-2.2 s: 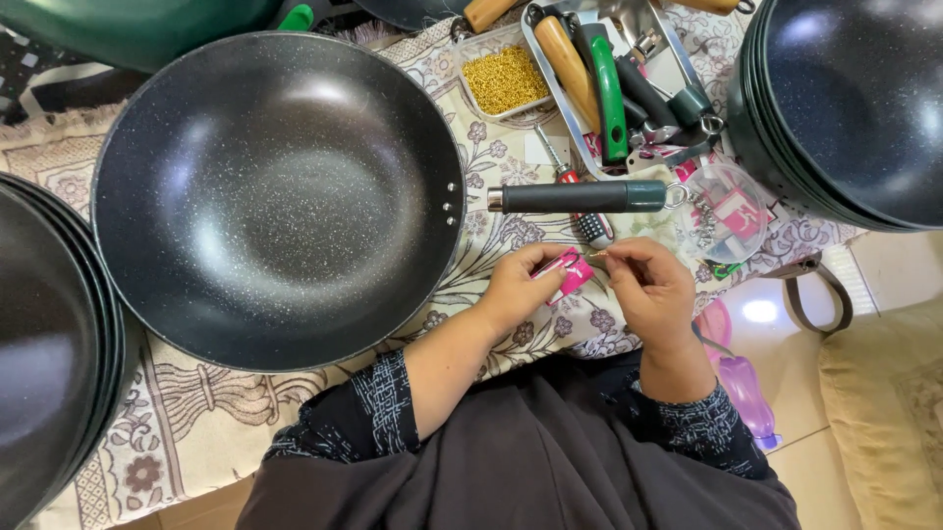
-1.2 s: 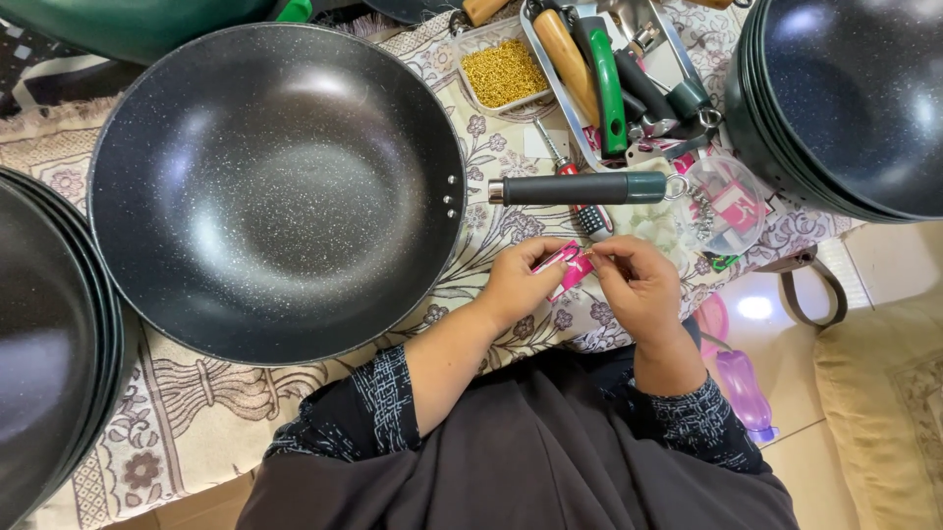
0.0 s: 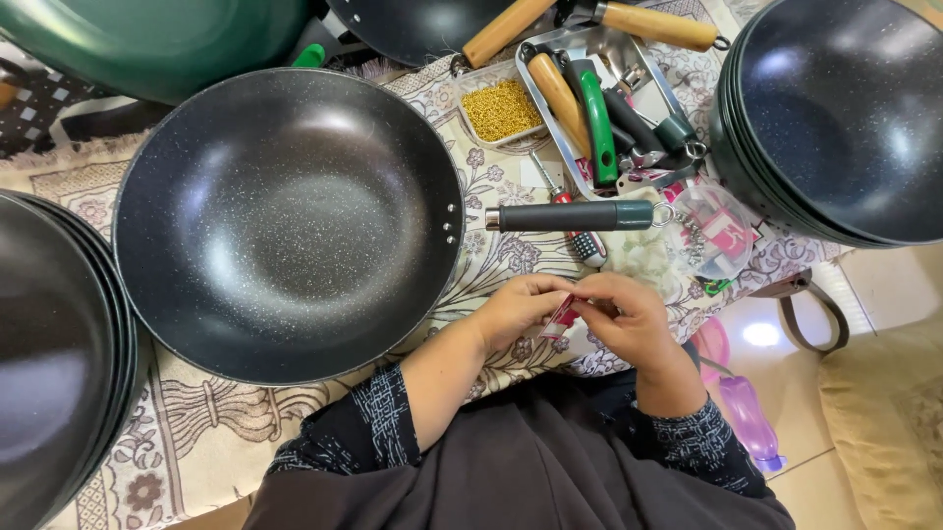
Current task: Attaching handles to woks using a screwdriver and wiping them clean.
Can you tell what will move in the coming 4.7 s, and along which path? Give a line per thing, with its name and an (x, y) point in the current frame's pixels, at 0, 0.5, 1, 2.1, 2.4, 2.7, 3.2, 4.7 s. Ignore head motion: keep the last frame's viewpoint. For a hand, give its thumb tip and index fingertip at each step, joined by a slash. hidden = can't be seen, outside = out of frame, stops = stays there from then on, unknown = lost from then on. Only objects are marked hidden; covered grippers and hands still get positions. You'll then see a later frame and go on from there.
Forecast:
pink hang tag with small chain: (561, 314) (561, 307) (564, 284) (559, 292) (580, 281) (583, 283) (577, 280) (654, 283)
left hand: (565, 301)/(575, 295) (564, 289)/(570, 286) (556, 271)/(561, 268) (548, 273)/(553, 273) (560, 280)/(560, 276) (558, 279)/(558, 274) (554, 272)/(555, 267) (675, 246)/(682, 242)
right hand: (569, 298)/(570, 289) (569, 295)/(572, 277) (582, 285)/(580, 273) (574, 287)/(565, 272) (596, 289)/(592, 278) (595, 299)/(594, 279) (584, 298)/(595, 281) (662, 259)/(659, 260)

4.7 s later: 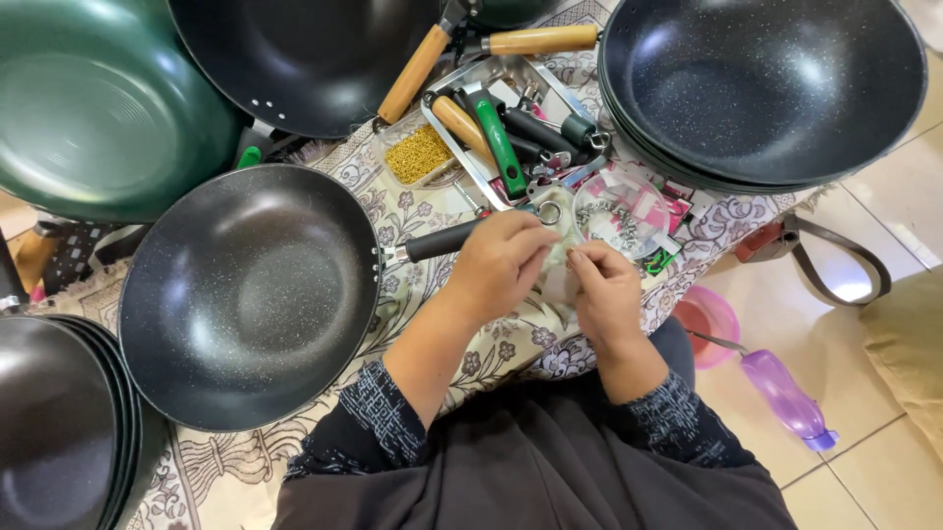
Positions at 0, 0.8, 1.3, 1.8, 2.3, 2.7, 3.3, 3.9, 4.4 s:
pink hang tag with small chain: (557, 280) (542, 267) (547, 273) (550, 278) (550, 267) hidden hidden hidden hidden
left hand: (549, 243)/(555, 238) (543, 221)/(550, 213) (553, 224)/(550, 222) (552, 230)/(550, 229) (550, 238)/(549, 238) (552, 235)/(540, 238) (540, 222)/(534, 230) stops
right hand: (572, 254)/(570, 255) (550, 223)/(547, 219) (549, 228)/(549, 224) (551, 235)/(549, 223) (557, 247)/(567, 233) (557, 245)/(563, 236) (561, 240)/(562, 241) (559, 238)/(571, 233) (554, 244)/(571, 250)

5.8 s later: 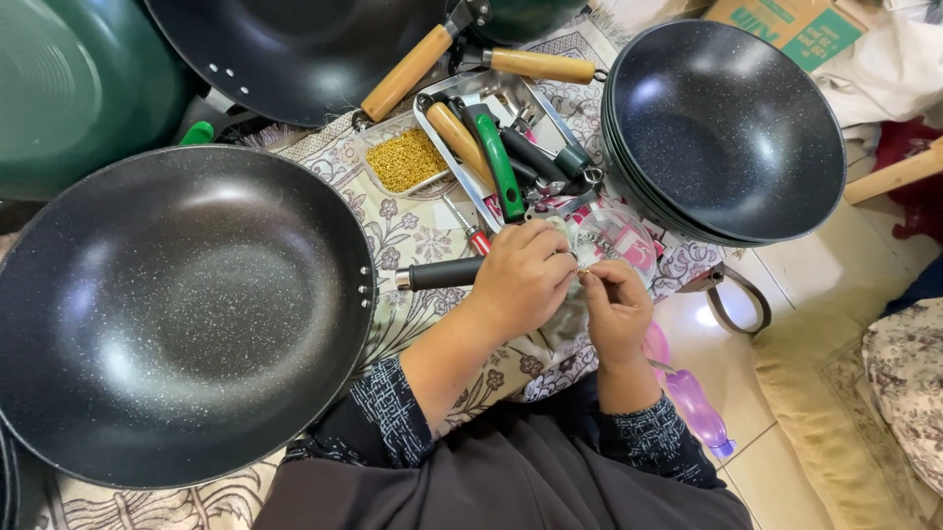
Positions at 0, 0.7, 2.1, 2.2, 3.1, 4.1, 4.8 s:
right hand: (587, 271)/(591, 269) (591, 274)/(595, 270) (588, 275)/(582, 282) (589, 273)/(581, 278) (585, 275)/(576, 282) stops

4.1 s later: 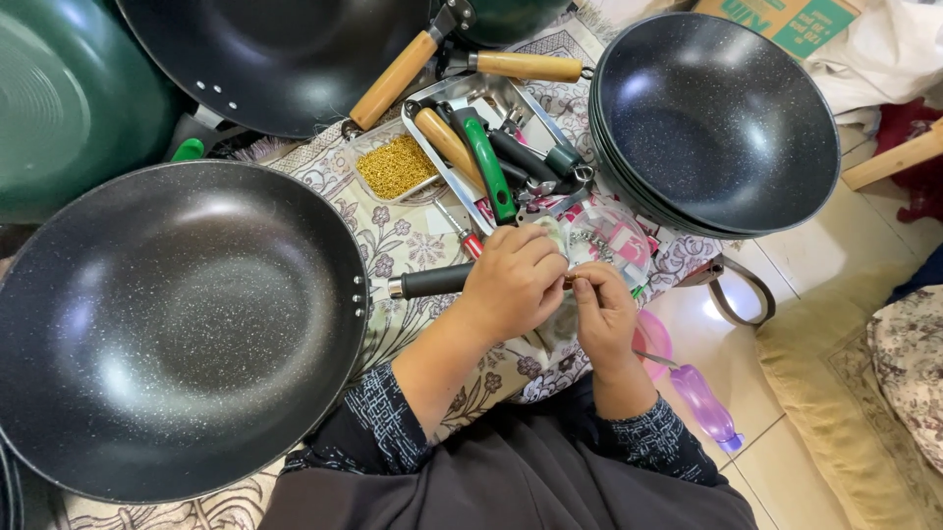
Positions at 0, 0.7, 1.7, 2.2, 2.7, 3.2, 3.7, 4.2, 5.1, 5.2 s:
right hand: (577, 275)/(570, 280) (576, 275)/(565, 286) (571, 277)/(564, 283) (569, 278)/(562, 282) (569, 278)/(561, 283) (567, 280)/(562, 284) (572, 278)/(565, 288) (570, 281)/(566, 293) (570, 287)/(570, 300) (568, 286)/(570, 300)

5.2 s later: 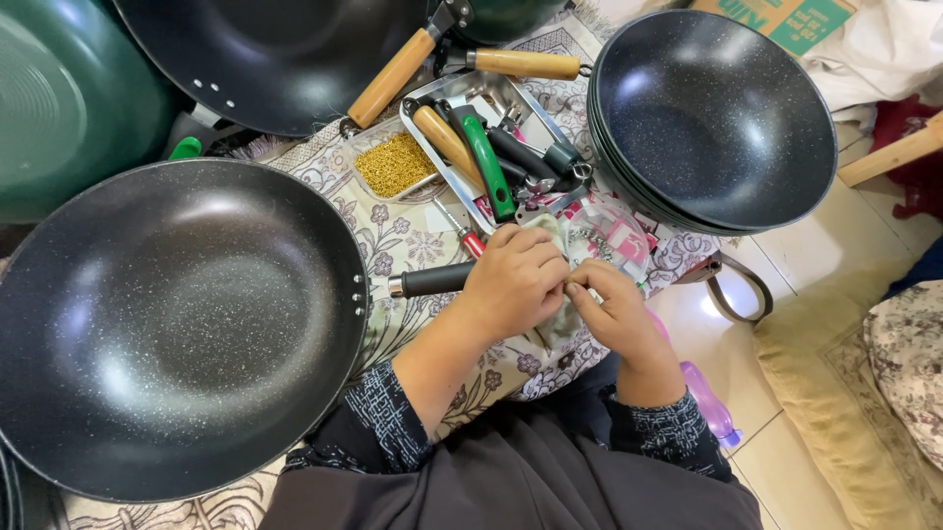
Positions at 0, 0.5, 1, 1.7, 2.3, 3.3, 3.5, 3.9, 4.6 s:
left hand: (558, 276)/(555, 277) (558, 270)/(554, 270) (557, 273)/(553, 273) (559, 279)/(557, 279) (558, 280)/(555, 281) (555, 265)/(554, 267) (545, 258)/(553, 255) (552, 279)/(553, 279) (539, 347)/(547, 323)
right hand: (567, 283)/(569, 297) (566, 281)/(566, 282) (569, 279)/(568, 278) (570, 283)/(570, 283) (571, 283)/(571, 287) (570, 290)/(568, 284) (580, 286)/(575, 281) (592, 283)/(583, 270) (566, 302)/(577, 260)

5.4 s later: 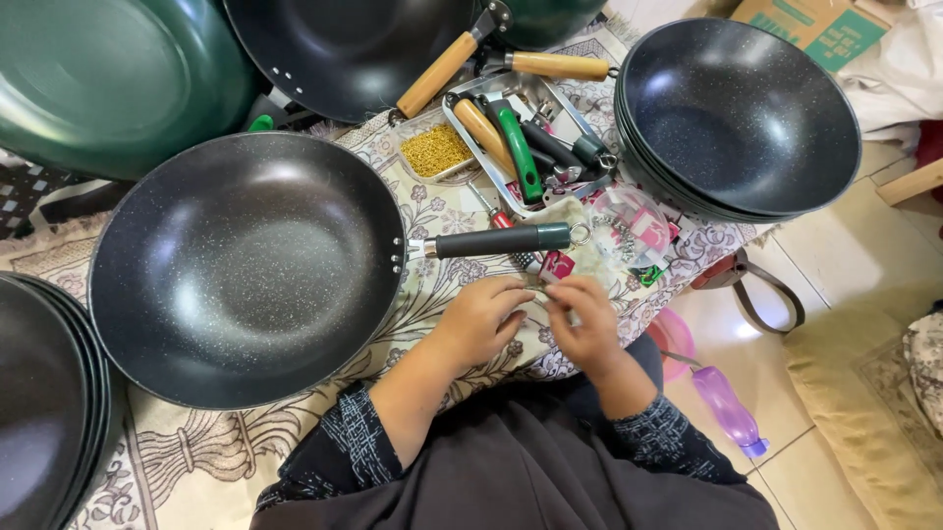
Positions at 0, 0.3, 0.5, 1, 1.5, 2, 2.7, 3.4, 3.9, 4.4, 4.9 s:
black speckled wok with grey-green handle: (246, 271) (246, 271) (246, 271) (254, 277) (257, 282) (252, 284) (252, 284) (299, 300) stops
pale cream wiping cloth: (586, 253) (586, 253) (586, 253) (586, 253) (586, 253) (586, 253) (586, 253) (586, 253) (586, 253) (540, 238) (495, 274)
left hand: (527, 313)/(534, 297) (509, 312)/(512, 298) (494, 305)/(501, 286) (484, 291)/(487, 267) (485, 292)/(487, 265) (493, 327)/(499, 297) (264, 436)/(258, 419) (290, 414)/(270, 387) (288, 410)/(271, 381) (282, 412)/(271, 387) (386, 404)/(379, 379)
right hand: (547, 302)/(545, 288) (514, 307)/(511, 292) (520, 294)/(520, 275) (522, 250)/(535, 213) (501, 272)/(500, 256) (498, 270)/(496, 255) (367, 367)/(355, 350) (470, 304)/(464, 291) (541, 292)/(546, 260) (569, 267)/(559, 247) (598, 267)/(585, 257)

